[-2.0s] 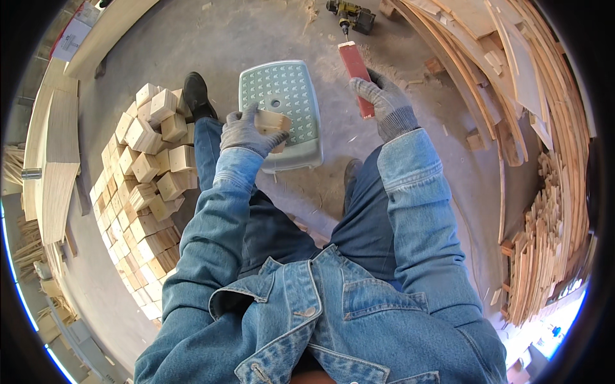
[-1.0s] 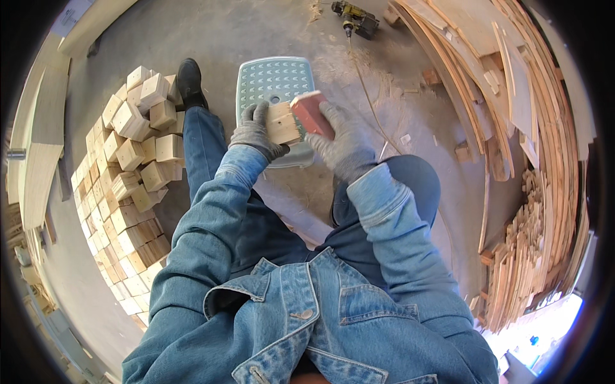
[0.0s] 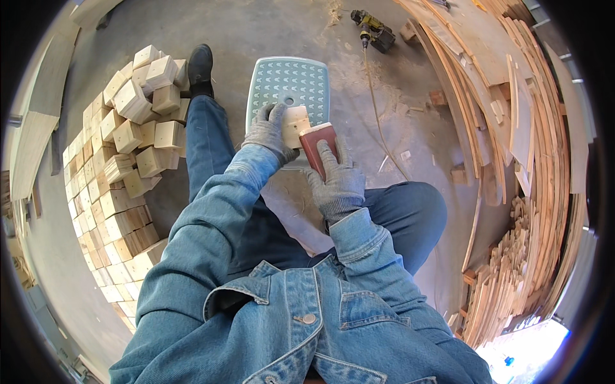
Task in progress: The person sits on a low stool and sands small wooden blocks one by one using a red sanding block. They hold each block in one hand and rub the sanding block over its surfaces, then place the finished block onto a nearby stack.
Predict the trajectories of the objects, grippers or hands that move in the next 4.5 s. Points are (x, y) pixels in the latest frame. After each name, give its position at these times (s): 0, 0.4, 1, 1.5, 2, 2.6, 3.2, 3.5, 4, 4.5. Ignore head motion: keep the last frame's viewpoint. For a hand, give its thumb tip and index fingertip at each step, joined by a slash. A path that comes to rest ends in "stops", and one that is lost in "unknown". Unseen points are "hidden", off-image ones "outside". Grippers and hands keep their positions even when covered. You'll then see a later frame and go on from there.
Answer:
red sanding block: (322, 151) (308, 95) (326, 143) (322, 118) (320, 107) (324, 155) (316, 127) (312, 134) (321, 118) (320, 133)
left hand: (298, 154)/(281, 104) (296, 152)/(281, 104) (298, 153)/(282, 106) (297, 152)/(284, 105) (297, 153)/(286, 106) (294, 152)/(287, 104) (293, 150)/(280, 105) (291, 140)/(282, 102) (299, 149)/(290, 102) (301, 154)/(286, 107)
right hand: (312, 171)/(323, 142) (303, 111)/(314, 86) (312, 161)/(328, 132) (310, 135)/(329, 111) (310, 126)/(328, 102) (313, 171)/(330, 145) (305, 146)/(323, 119) (301, 155)/(320, 127) (312, 133)/(328, 109) (308, 151)/(325, 124)

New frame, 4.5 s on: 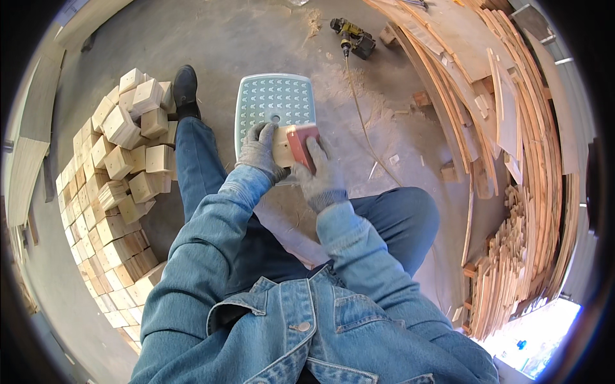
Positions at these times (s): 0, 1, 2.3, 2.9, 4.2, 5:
red sanding block: (306, 149) (300, 126) (309, 166) (312, 157) (391, 122) (392, 130)
right hand: (296, 167)/(310, 139) (290, 146)/(307, 120) (298, 176)/(316, 153) (306, 162)/(321, 141) (386, 130)/(398, 116) (386, 137)/(398, 123)

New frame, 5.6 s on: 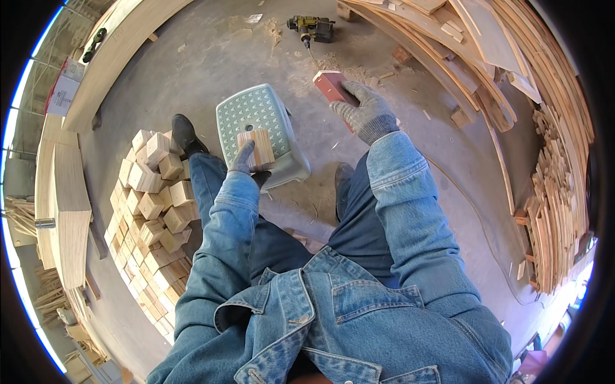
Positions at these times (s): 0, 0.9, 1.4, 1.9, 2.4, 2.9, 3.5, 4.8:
red sanding block: (338, 95) (341, 100) (341, 105) (309, 119) (258, 150) (271, 159) (244, 125) (273, 165)
small wooden block: (257, 149) (264, 146) (271, 146) (267, 149) (267, 161) (278, 139) (271, 148) (274, 140)
left hand: (252, 141)/(252, 147) (262, 177)/(235, 149) (275, 169)/(248, 130) (263, 160)/(252, 143) (256, 150)/(262, 136) (284, 155)/(260, 135) stops
right hand: (332, 106)/(344, 87) (336, 113)/(348, 91) (339, 116)/(348, 92) (311, 139)/(312, 109) (266, 169)/(258, 146) (274, 180)/(267, 153) (251, 143)/(247, 119) (279, 187)/(269, 161)

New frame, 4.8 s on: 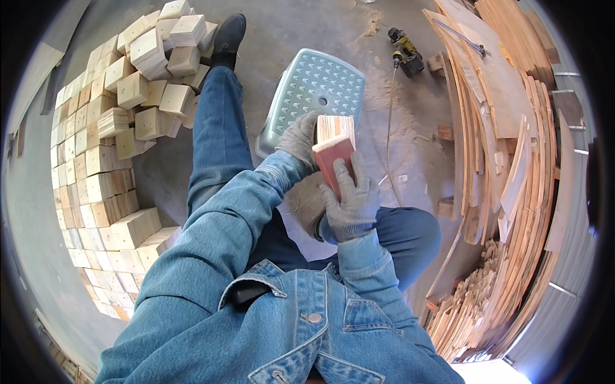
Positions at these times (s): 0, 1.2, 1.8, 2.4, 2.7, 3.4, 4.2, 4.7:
red sanding block: (337, 165) (350, 103) (355, 135) (358, 168) (355, 127) (356, 171) (355, 174) (358, 105)
right hand: (326, 189)/(338, 160) (341, 123)/(357, 100) (341, 154)/(358, 128) (344, 188)/(363, 163) (345, 147)/(361, 121) (340, 193)/(358, 166) (339, 197)/(358, 168) (345, 124)/(362, 100)

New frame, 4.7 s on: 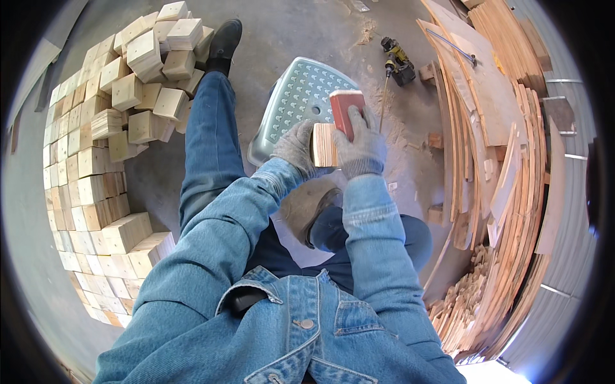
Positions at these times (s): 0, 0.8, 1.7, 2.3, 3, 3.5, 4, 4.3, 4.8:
red sanding block: (350, 115) (348, 111) (346, 113) (346, 158) (348, 178) (347, 112) (349, 170) (347, 123) (350, 163)
right hand: (337, 134)/(353, 110) (338, 129)/(354, 107) (336, 132)/(353, 108) (333, 178)/(349, 151) (334, 198)/(352, 171) (336, 130)/(354, 107) (334, 191)/(352, 165) (337, 144)/(353, 119) (335, 182)/(354, 155)

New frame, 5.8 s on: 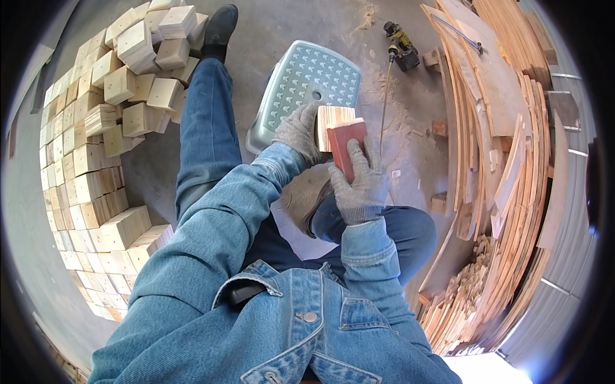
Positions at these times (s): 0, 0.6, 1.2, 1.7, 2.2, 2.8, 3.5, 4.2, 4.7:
red sanding block: (349, 149) (347, 123) (338, 104) (336, 158) (339, 107) (334, 132) (338, 165) (343, 133) (338, 141)
small wooden block: (332, 126) (326, 128) (323, 130) (340, 122) (324, 131) (333, 110) (338, 122) (326, 123) (337, 114)
left hand: (336, 150)/(323, 107) (335, 148)/(323, 106) stops
right hand: (334, 171)/(352, 143) (334, 145)/(353, 118) (328, 127)/(343, 99) (324, 183)/(340, 152) (327, 131)/(342, 102) (324, 156)/(338, 126) (326, 189)/(341, 157) (330, 156)/(345, 126) (329, 163)/(343, 134)

